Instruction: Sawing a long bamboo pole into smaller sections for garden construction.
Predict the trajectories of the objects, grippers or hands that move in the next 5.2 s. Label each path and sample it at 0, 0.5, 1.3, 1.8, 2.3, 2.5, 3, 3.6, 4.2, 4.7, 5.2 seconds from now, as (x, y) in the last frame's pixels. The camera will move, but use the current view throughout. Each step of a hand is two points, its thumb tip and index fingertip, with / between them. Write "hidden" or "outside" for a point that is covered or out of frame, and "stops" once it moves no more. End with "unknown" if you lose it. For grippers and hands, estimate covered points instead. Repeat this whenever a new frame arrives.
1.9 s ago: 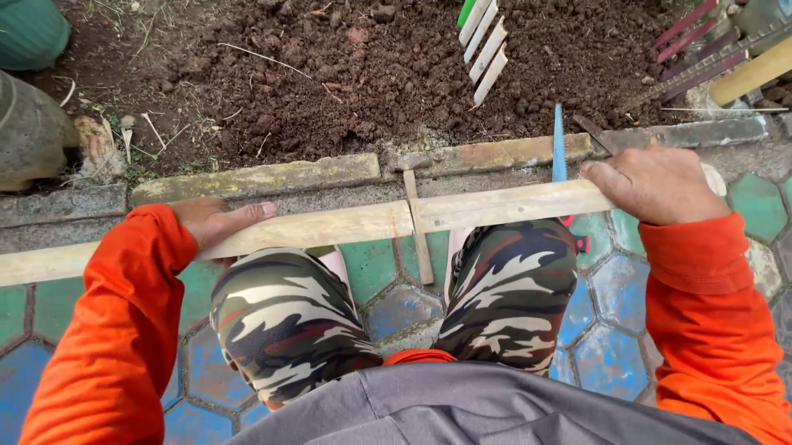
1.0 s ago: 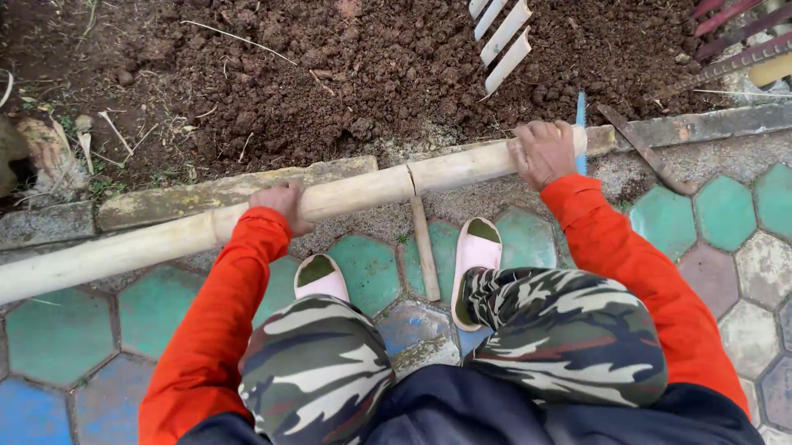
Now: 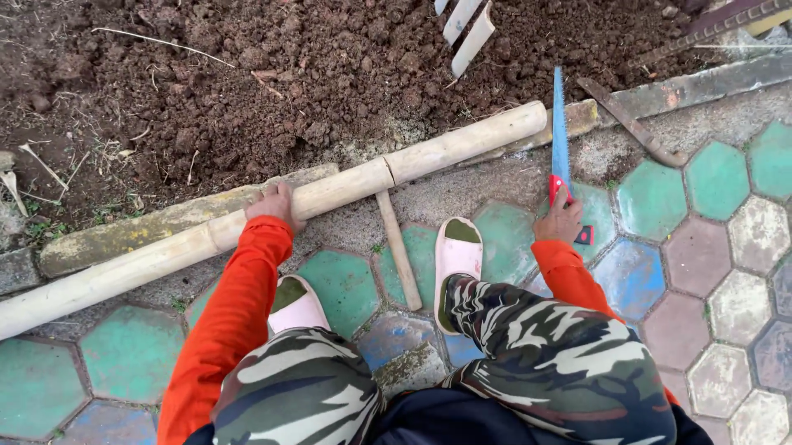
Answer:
long split bamboo pole: (230, 230) (192, 262) (251, 267) (250, 253) (269, 211) (276, 213) (265, 217) (270, 218) (273, 217) (268, 208) (265, 243)
hand saw with red and black handle: (561, 171) (552, 174) (698, 185) (425, 214) (422, 209) (421, 207) (409, 203) (421, 211) (424, 211) (429, 207) (433, 212)
left hand: (305, 225)/(285, 187) (274, 247)/(249, 204) unknown
right hand: (547, 215)/(565, 187) (550, 222)/(567, 194) (709, 237)/(722, 234) (440, 255)/(448, 236) (432, 262)/(443, 241) (429, 258)/(438, 242) (424, 251)/(433, 241) (431, 260)/(440, 253) (432, 262)/(441, 256) (437, 258)/(444, 251) (442, 260)/(449, 252)

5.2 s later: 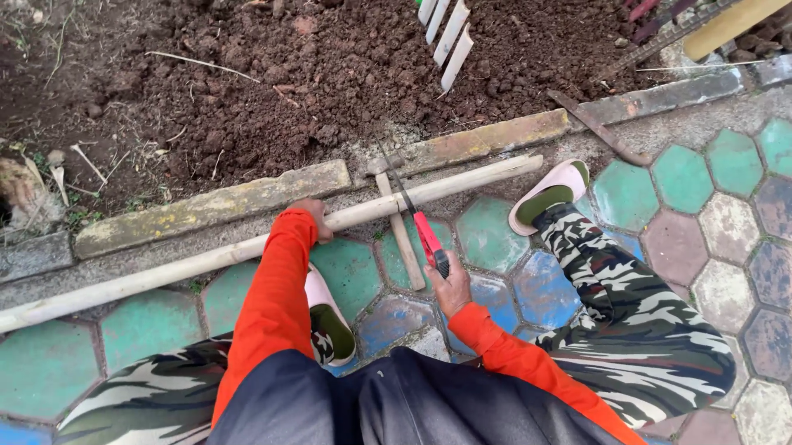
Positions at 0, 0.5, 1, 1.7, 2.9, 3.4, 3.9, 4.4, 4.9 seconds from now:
long split bamboo pole: (247, 250) (244, 243) (238, 240) (259, 226) (252, 232) (257, 237) stops
hand saw with red and black handle: (418, 218) (419, 218) (419, 209) (417, 204) (411, 236) (419, 250) (417, 250) (408, 222) (413, 227)
left hand: (323, 236)/(320, 217) (323, 230)/(321, 213) (329, 231)/(305, 214) (369, 202)/(338, 191) (351, 183)/(333, 201) stops
right hand: (426, 265)/(434, 258) (426, 264)/(434, 257) (426, 257)/(431, 246) (421, 251)/(427, 244) (417, 283)/(423, 277) (427, 295)/(432, 289) (425, 300)/(430, 295) (416, 273)/(420, 268) (416, 273)/(421, 265)

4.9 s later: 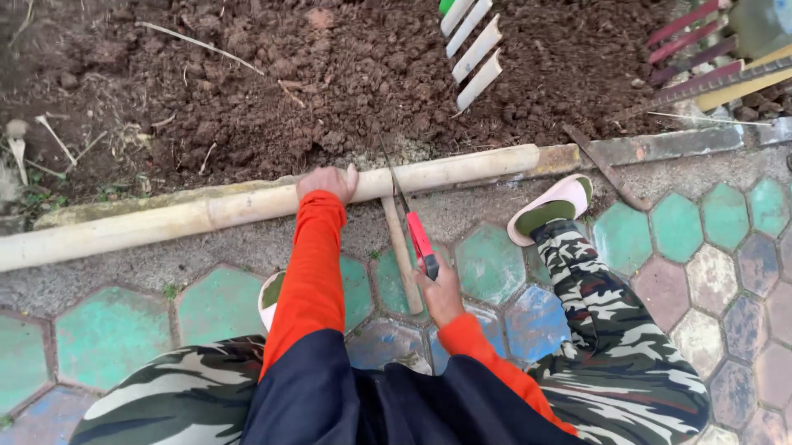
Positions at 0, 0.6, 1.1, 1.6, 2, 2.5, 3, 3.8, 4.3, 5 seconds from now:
long split bamboo pole: (247, 206) (245, 210) (255, 215) (255, 193) (255, 200) (255, 209) (256, 210) (253, 210) (253, 215) (252, 219)
hand saw with red and black handle: (412, 218) (412, 209) (404, 189) (409, 179) (415, 187) (407, 186) (426, 241) (435, 244) (428, 222) (407, 189)
right hand: (410, 265)/(416, 257) (419, 262)/(424, 256) (411, 242)/(417, 237) (416, 228)/(421, 219) (420, 242)/(428, 231) (417, 241)/(423, 234) (429, 289)/(432, 275) (443, 302)/(449, 293) (433, 272)/(436, 258) (420, 248)/(426, 239)

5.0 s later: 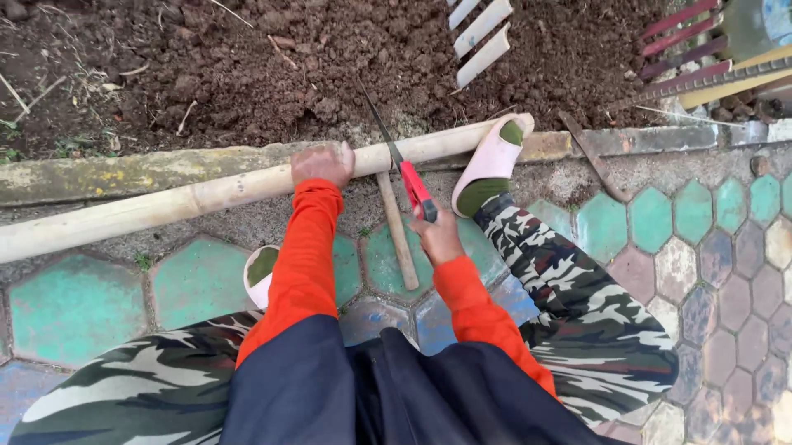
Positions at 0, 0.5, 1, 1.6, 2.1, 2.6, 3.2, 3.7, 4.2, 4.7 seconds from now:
hand saw with red and black handle: (406, 168) (423, 197) (420, 203) (407, 176) (421, 198) (422, 210) (403, 175) (419, 197) (418, 206) (415, 191)
left hand: (345, 141)/(329, 152) (346, 145)/(329, 161) (346, 150)/(329, 164) (347, 149)/(329, 158) (348, 156)/(328, 167) (346, 152)/(331, 166) (343, 155)/(328, 164) stops
right hand: (416, 230)/(422, 221) (423, 249)/(430, 237) (422, 259)/(427, 247) (417, 243)/(423, 233) (421, 248)/(426, 238) (423, 255)/(428, 245) (414, 236)/(419, 229) (424, 250)/(429, 242) (426, 262)/(432, 254) (422, 242)/(428, 235)

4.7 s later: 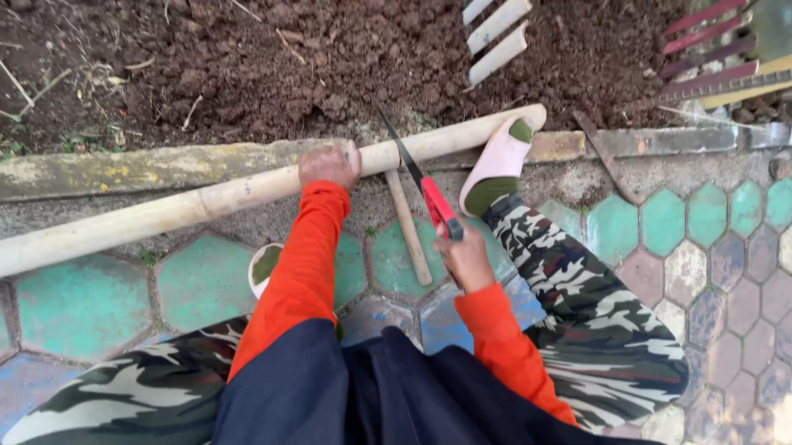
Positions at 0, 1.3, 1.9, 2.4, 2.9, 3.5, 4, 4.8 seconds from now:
hand saw with red and black handle: (427, 185) (431, 193) (414, 163) (409, 159) (421, 182) (410, 162) (406, 155) (411, 165)
right hand: (432, 237)/(439, 230) (434, 255)/(441, 246) (424, 232)/(429, 226) (419, 222)/(426, 214) (426, 239)/(433, 229) (418, 224)/(423, 219) (416, 213)/(422, 208) (421, 224)/(428, 218)

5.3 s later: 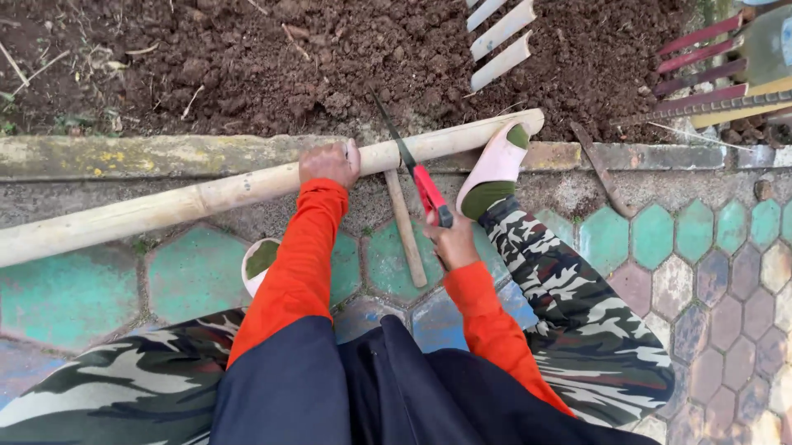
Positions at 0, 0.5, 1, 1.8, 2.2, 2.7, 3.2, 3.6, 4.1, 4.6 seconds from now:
hand saw with red and black handle: (418, 173) (432, 194) (426, 187) (420, 190) (424, 192) (415, 179) (407, 175) (416, 189) (406, 168) (419, 193)
right hand: (427, 234)/(434, 226) (434, 248)/(441, 241) (431, 243)/(439, 235) (428, 249)/(435, 241) (428, 253)/(435, 247) (422, 238)/(428, 235) (416, 225)/(422, 220) (423, 243)/(429, 238) (415, 227)/(421, 222) (423, 246)/(429, 243)

